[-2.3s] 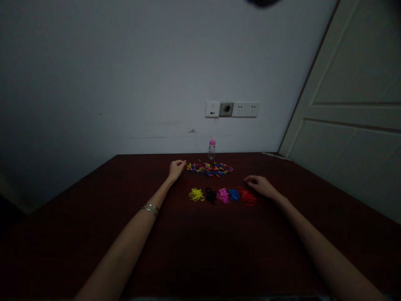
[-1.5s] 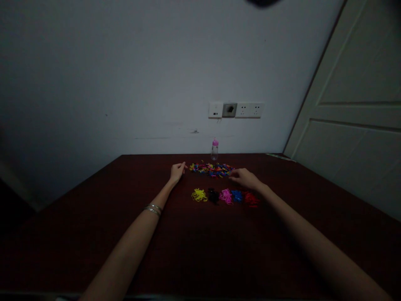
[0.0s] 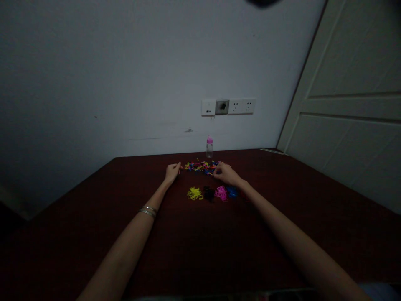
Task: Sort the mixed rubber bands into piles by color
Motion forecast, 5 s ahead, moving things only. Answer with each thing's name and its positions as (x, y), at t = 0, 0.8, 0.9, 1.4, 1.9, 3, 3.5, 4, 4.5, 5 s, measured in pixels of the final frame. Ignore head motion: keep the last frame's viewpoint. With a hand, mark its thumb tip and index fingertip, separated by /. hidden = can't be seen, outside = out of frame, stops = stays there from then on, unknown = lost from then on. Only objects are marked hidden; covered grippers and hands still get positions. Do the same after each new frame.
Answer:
yellow rubber band: (212, 175) (198, 190) hidden hidden hidden hidden hidden hidden hidden hidden
blue rubber band: hidden hidden hidden (197, 184) (196, 185) (227, 181) (229, 183) hidden hidden hidden
left hand: (181, 163)/(182, 169) (183, 165)/(183, 171) (186, 167)/(185, 171) (197, 182)/(195, 182) (194, 183)/(196, 184) (224, 179)/(226, 180) (228, 181)/(229, 182) (188, 158)/(189, 164) (180, 161)/(182, 167) (181, 161)/(183, 167)
right hand: (214, 175)/(215, 176) (200, 190)/(199, 190) (202, 185)/(201, 185) (234, 168)/(233, 168) (246, 170)/(244, 171) (245, 172)/(243, 172) (245, 172)/(243, 172) (245, 172)/(243, 172) (244, 172)/(243, 173) (226, 173)/(224, 171)

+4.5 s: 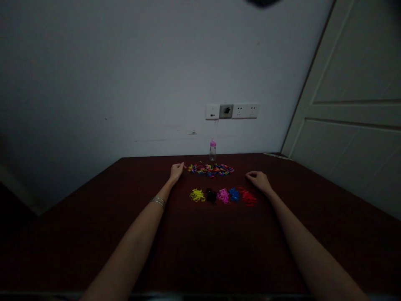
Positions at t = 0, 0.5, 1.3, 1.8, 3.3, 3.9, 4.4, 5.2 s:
blue rubber band: hidden hidden hidden (230, 171) (217, 168) (225, 169) (234, 186) hidden
left hand: (184, 163)/(186, 168) (185, 162)/(186, 169) (184, 163)/(186, 169) (184, 163)/(186, 169) (212, 170)/(212, 168) (215, 171)/(211, 176) (203, 168)/(202, 171) (197, 172)/(196, 172)
right hand: (247, 176)/(246, 176) (229, 176)/(227, 174) (229, 172)/(228, 173) (231, 171)/(231, 172) (220, 167)/(219, 168) (226, 168)/(226, 170) (236, 184)/(237, 186) (246, 174)/(244, 173)

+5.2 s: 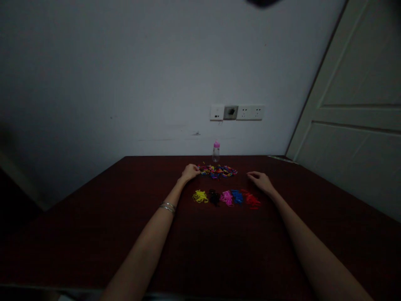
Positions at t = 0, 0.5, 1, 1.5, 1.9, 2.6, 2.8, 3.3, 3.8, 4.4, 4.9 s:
blue rubber band: hidden hidden (195, 172) (208, 172) (235, 190) hidden hidden hidden hidden hidden hidden
left hand: (200, 173)/(199, 172) (200, 175)/(199, 175) (194, 173)/(194, 175) (207, 170)/(208, 172) (232, 189)/(235, 190) (216, 173)/(216, 171) (197, 166)/(196, 166) (188, 167)/(187, 167) stops
right hand: (249, 176)/(247, 175) (248, 176)/(246, 176) (248, 176)/(245, 177) (248, 176)/(246, 177) (248, 176)/(245, 176) (248, 177)/(245, 177) (247, 177)/(244, 177) (239, 176)/(237, 175) (236, 174)/(236, 174) stops

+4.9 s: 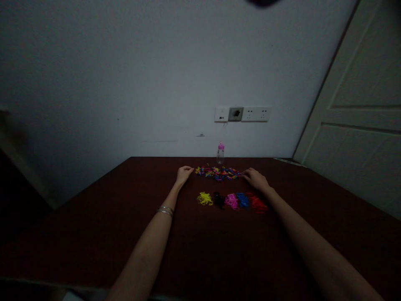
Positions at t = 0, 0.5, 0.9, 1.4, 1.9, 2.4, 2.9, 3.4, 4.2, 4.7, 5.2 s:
pink rubber band: hidden hidden (242, 175) (243, 172) (229, 184) (232, 195) hidden hidden hidden hidden hidden
left hand: (193, 169)/(193, 170) (193, 169)/(193, 170) (193, 169)/(193, 170) (193, 169)/(193, 170) (192, 167)/(193, 170) (192, 167)/(193, 170) (193, 169)/(194, 170) (193, 171)/(194, 171) (199, 176)/(199, 175) (198, 176)/(198, 176) (202, 177)/(203, 178)
right hand: (243, 175)/(242, 175) (242, 176)/(241, 176) (242, 175)/(242, 177) (246, 172)/(246, 173) (234, 184)/(233, 185) (234, 192)/(232, 194) (238, 187)/(238, 189) (243, 181)/(242, 184) (246, 181)/(244, 179) stops

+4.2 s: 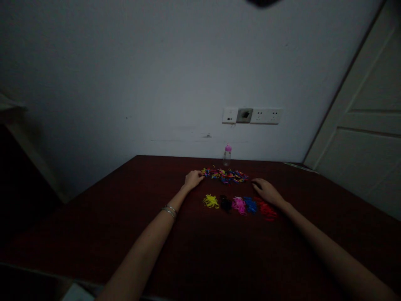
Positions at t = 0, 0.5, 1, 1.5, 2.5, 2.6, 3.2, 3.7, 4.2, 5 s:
black rubber band: hidden hidden (208, 180) (219, 197) hidden hidden hidden hidden hidden hidden
blue rubber band: hidden hidden hidden hidden hidden hidden hidden (235, 179) (240, 175) (247, 194)
left hand: (204, 177)/(204, 176) (203, 177)/(203, 177) (207, 179)/(208, 180) (219, 196)/(219, 197) unknown
right hand: (253, 184)/(250, 182) (254, 185)/(250, 182) (254, 185)/(250, 182) (253, 185)/(249, 182) (253, 184)/(250, 182) (254, 184)/(249, 182) (239, 183)/(237, 182) (239, 181)/(236, 182) (244, 178)/(242, 177) (254, 194)/(249, 193)

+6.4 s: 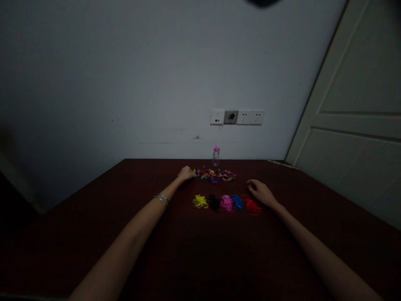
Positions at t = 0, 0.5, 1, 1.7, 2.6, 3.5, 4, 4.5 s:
blue rubber band: (195, 176) (203, 176) (234, 191) hidden hidden hidden hidden hidden
left hand: (196, 176)/(193, 176) (202, 175)/(202, 177) (233, 189)/(234, 190) (208, 166)/(209, 173) (188, 168)/(190, 174) stops
right hand: (250, 187)/(246, 184) (250, 187)/(246, 184) (250, 187)/(246, 185) (250, 187)/(246, 187) (240, 184)/(236, 181) (226, 180)/(226, 181) (228, 179)/(228, 180) (229, 176)/(229, 177)

